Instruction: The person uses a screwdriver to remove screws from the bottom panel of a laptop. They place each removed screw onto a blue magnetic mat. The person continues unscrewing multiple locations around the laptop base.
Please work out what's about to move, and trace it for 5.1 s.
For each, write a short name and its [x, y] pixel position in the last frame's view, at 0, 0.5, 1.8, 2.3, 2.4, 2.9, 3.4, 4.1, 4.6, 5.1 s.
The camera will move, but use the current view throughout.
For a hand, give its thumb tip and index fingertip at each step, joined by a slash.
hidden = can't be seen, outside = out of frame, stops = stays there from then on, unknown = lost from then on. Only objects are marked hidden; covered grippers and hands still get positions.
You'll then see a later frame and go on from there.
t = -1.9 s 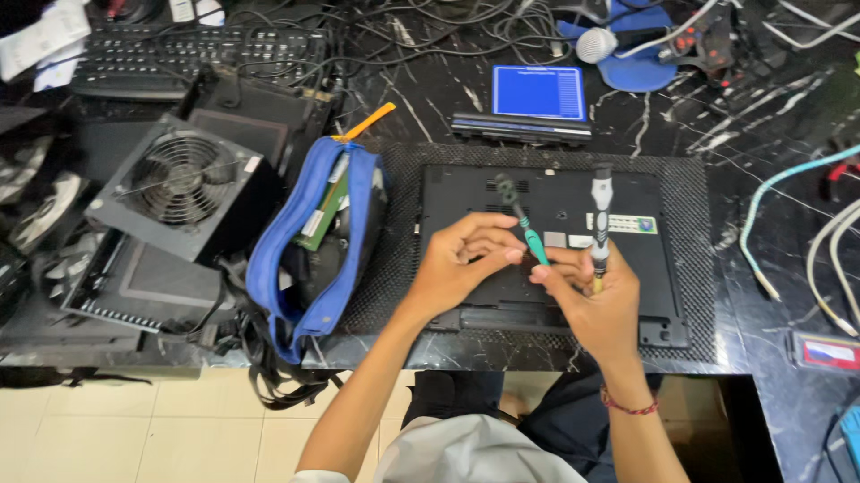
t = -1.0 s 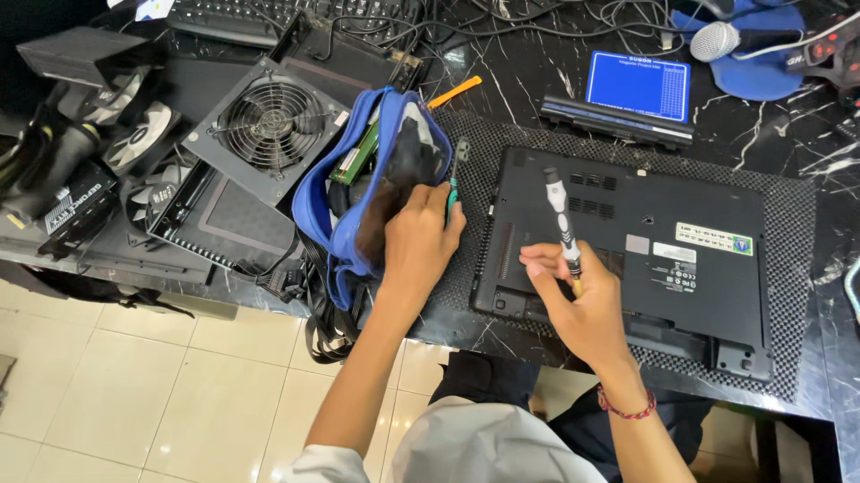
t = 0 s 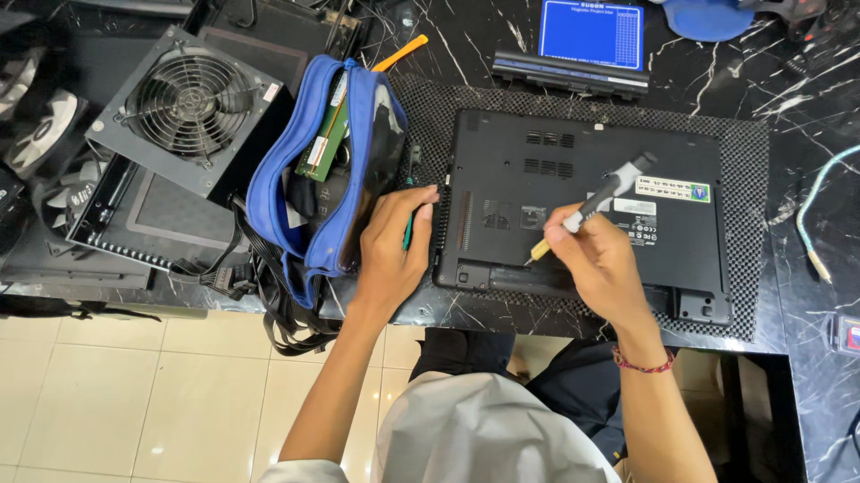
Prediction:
grey and black precision screwdriver: [594, 204] [589, 206] [574, 207] [558, 202] [549, 205] [527, 235] [505, 266] [492, 269] [477, 253] [479, 254]
green toothbrush: [410, 215] [406, 183] stops
left hand: [429, 207]/[439, 194] [455, 199]/[506, 175] [417, 169]/[503, 187] [421, 171]/[506, 190] [415, 171]/[504, 184] [411, 166]/[498, 169] [410, 161]/[500, 173] [415, 167]/[500, 177] stops
right hand: [554, 230]/[546, 227] [545, 238]/[618, 153] [550, 234]/[626, 162] [535, 225]/[597, 156] [529, 222]/[583, 152] [568, 206]/[497, 245] [471, 274]/[475, 260] [493, 276]/[494, 256] [465, 273]/[488, 248] [474, 254]/[506, 258]

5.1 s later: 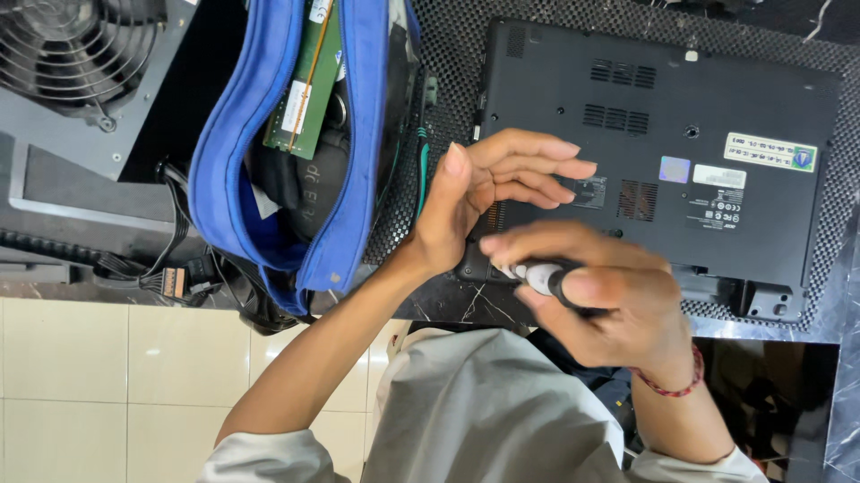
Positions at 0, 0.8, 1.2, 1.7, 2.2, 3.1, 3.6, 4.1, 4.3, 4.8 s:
grey and black precision screwdriver: [540, 278] [539, 269] [534, 258] [543, 244] [534, 229] [536, 238] [552, 222] [591, 222] [678, 183] [854, 166]
tiny screw: hidden hidden hidden hidden hidden hidden hidden hidden [530, 252] [648, 214]
left hand: [460, 149]/[571, 155] [456, 160]/[563, 169] [452, 160]/[558, 166] [453, 161]/[558, 169] [451, 157]/[551, 164] [431, 151]/[551, 161] [429, 147]/[556, 157] [433, 145]/[557, 155] [512, 184]/[563, 171] [636, 226]/[639, 207]
right hand: [529, 274]/[584, 290] [494, 311]/[558, 262] [529, 268]/[578, 222] [495, 275]/[586, 200] [497, 270]/[565, 174] [510, 254]/[578, 189] [554, 226]/[613, 155] [596, 228]/[678, 160] [678, 181]/[821, 123] outside

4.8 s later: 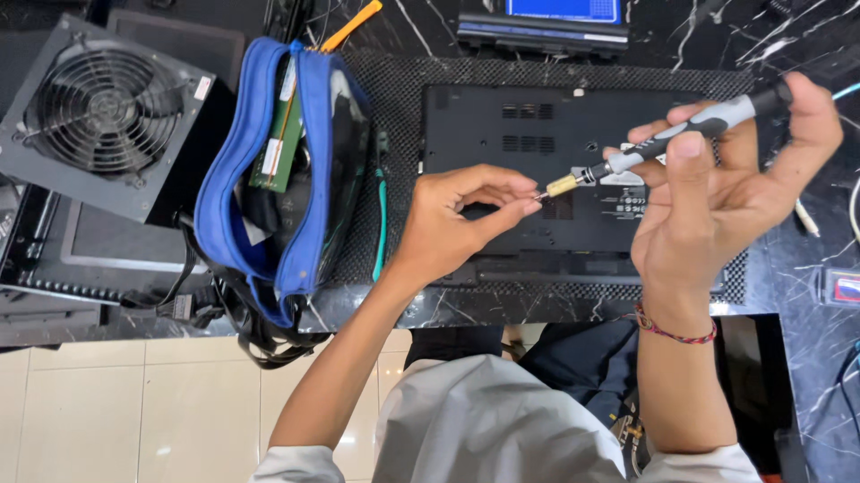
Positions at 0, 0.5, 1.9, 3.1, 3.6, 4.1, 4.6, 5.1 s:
grey and black precision screwdriver: [665, 140] [787, 48] [573, 1] outside outside outside [774, 100] [827, 227]
black laptop battery: [542, 36] [542, 36] [531, 35] [399, 39] [409, 41] stops
orange plastic pry tool: [349, 27] [349, 27] [349, 27] [349, 27] [340, 26] [465, 17] [675, 90] [751, 186]
tiny screw: [539, 197] [594, 135] [526, 39] [416, 14] [400, 7] [421, 4] [686, 97] [777, 177]
left hand: [534, 208]/[531, 193] [589, 144]/[592, 133] [528, 43]/[524, 43] [415, 19]/[413, 22] [394, 11]/[395, 16] [415, 9]/[413, 11] [678, 104]/[675, 104] [768, 179]/[768, 179]
right hand: [686, 129]/[789, 88] [807, 19]/outside [551, 70]/[552, 26] [410, 38]/[415, 21] [365, 13]/[363, 11] [498, 16]/[494, 9] [700, 122]/[699, 114] [765, 217]/[773, 213]

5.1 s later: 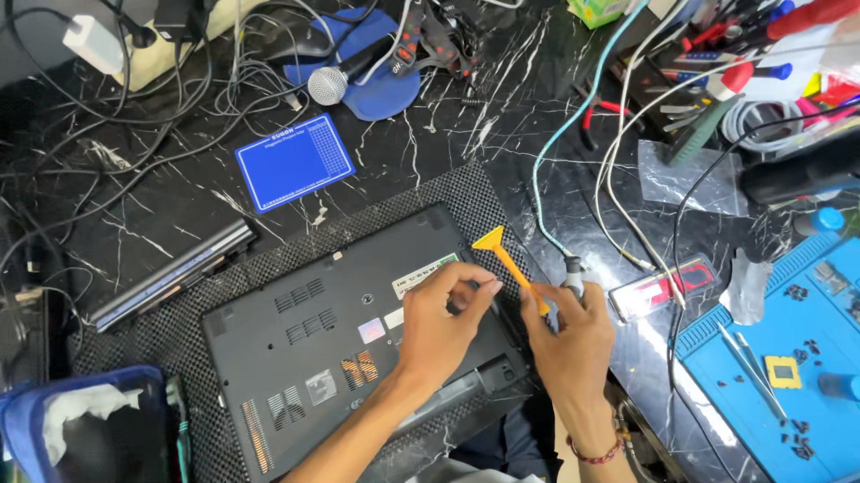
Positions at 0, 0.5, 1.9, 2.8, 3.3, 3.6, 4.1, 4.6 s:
grey and black precision screwdriver: [575, 282] [569, 285] [364, 138] [382, 148] [382, 148] [382, 147] [383, 143] [384, 161]
blue magnetic mat: [294, 162] [294, 162] [334, 189] [344, 196] stops
tiny screw: [499, 282] [504, 278] [319, 203] [360, 189] [359, 190] [361, 189] [363, 188] hidden
left hand: [493, 286]/[493, 286] [498, 283]/[496, 282] [314, 206]/[309, 200] [355, 199]/[360, 188] [355, 201]/[360, 188] [357, 200]/[361, 188] [359, 195]/[363, 188] [320, 171]/[336, 177]
right hand: [530, 292]/[535, 285] [520, 298]/[536, 282] [352, 192]/[340, 168] [376, 184]/[364, 182] [377, 185]/[365, 180] [378, 184]/[365, 180] [377, 181]/[366, 178] [377, 167]/[349, 181]

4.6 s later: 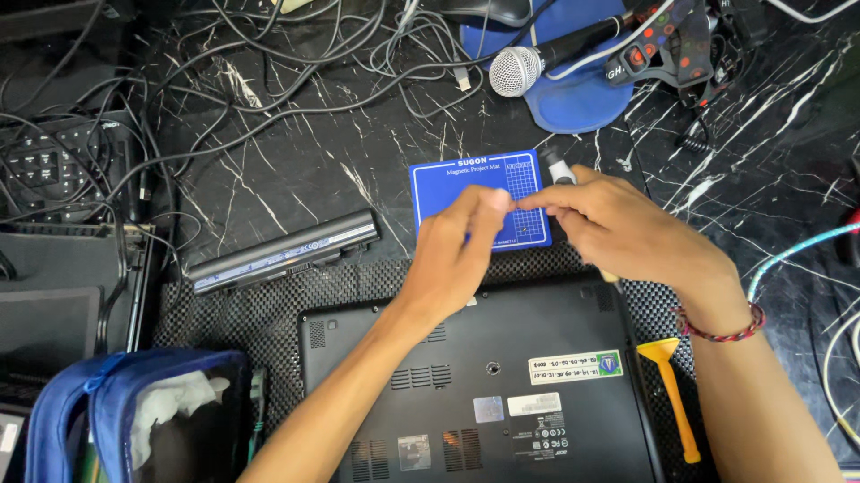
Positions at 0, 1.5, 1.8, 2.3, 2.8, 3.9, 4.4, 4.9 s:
grey and black precision screwdriver: [574, 201] outside outside outside outside outside outside outside
left hand: [506, 207]/[512, 209] outside outside outside outside outside outside outside
right hand: [565, 210]/[514, 207] outside outside outside outside outside outside outside

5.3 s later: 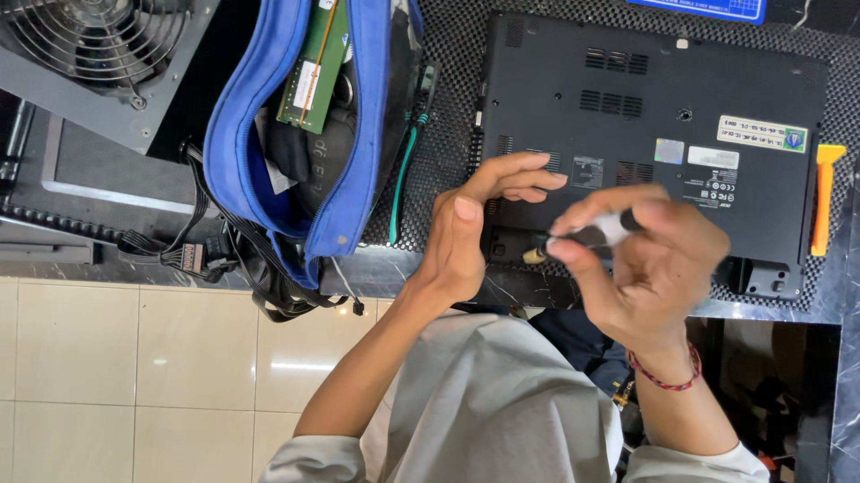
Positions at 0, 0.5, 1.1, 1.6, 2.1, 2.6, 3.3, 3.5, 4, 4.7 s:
grey and black precision screwdriver: [585, 236] [589, 228] [593, 217] [592, 221] [573, 252] [583, 232] [582, 230] [575, 233] [580, 228] [603, 224]
left hand: [465, 204]/[543, 160] [465, 204]/[545, 160] [461, 202]/[542, 162] [463, 203]/[544, 160] [462, 203]/[542, 160] [463, 205]/[543, 162] [461, 203]/[545, 160] [463, 203]/[544, 160] [462, 203]/[546, 160] [399, 181]/[530, 160]
right hand: [550, 253]/[647, 217] [568, 258]/[639, 196] [599, 237]/[657, 175] [597, 237]/[653, 184] [587, 257]/[611, 230] [570, 256]/[650, 218] [598, 236]/[634, 186] [561, 254]/[630, 209] [590, 240]/[632, 194] [598, 235]/[672, 187]

